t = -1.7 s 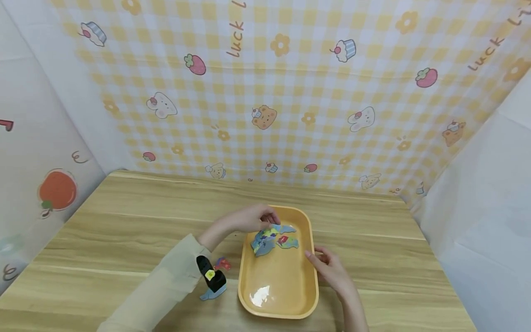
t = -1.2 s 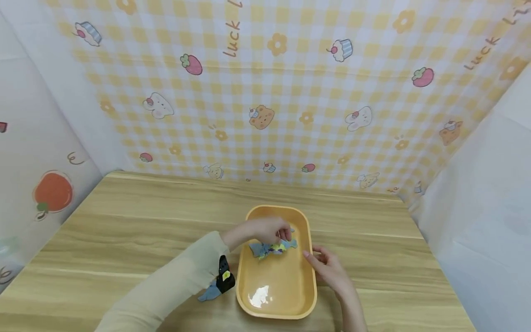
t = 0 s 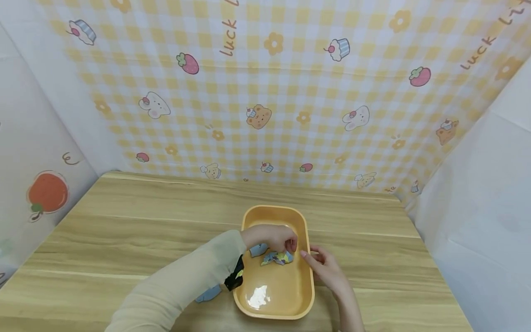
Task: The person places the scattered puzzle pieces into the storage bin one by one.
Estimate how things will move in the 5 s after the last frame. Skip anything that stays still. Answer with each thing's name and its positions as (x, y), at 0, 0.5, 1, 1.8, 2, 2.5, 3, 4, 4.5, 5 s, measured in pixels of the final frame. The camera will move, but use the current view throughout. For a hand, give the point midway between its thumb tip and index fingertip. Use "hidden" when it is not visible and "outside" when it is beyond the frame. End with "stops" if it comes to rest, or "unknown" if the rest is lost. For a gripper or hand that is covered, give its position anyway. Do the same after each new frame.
red and purple puzzle piece: (217, 266) (217, 266) (217, 266) (217, 266) (217, 266) (218, 265) (218, 266) (217, 251) (234, 240) (257, 250)
left hand: (284, 253) (285, 252) (278, 241) (234, 240) (222, 249) (213, 268) (212, 269) (213, 253) (231, 240) (258, 249)

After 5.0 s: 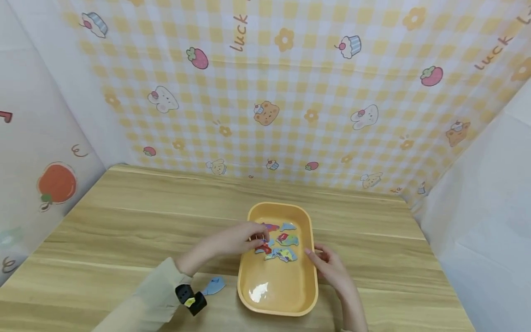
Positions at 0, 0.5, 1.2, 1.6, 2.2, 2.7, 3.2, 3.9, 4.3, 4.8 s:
red and purple puzzle piece: (262, 246) (262, 262) (260, 273) stops
light blue puzzle piece: (214, 286) (214, 286) (214, 286) (214, 286) (214, 286) (214, 286) (213, 285) (214, 285) (214, 279) (221, 267)
left hand: (263, 245) (264, 258) (262, 272) (266, 259) (248, 238) (223, 258) (211, 285) (212, 287) (215, 278) (220, 264)

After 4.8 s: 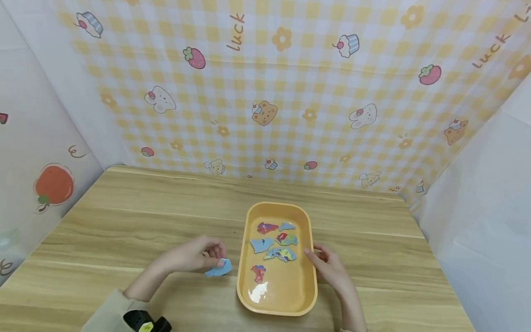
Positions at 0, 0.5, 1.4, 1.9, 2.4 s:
light blue puzzle piece: (220, 268) (245, 256) (281, 255) (284, 260) (280, 269)
left hand: (219, 265) (244, 253) (281, 251) (284, 256) (283, 266)

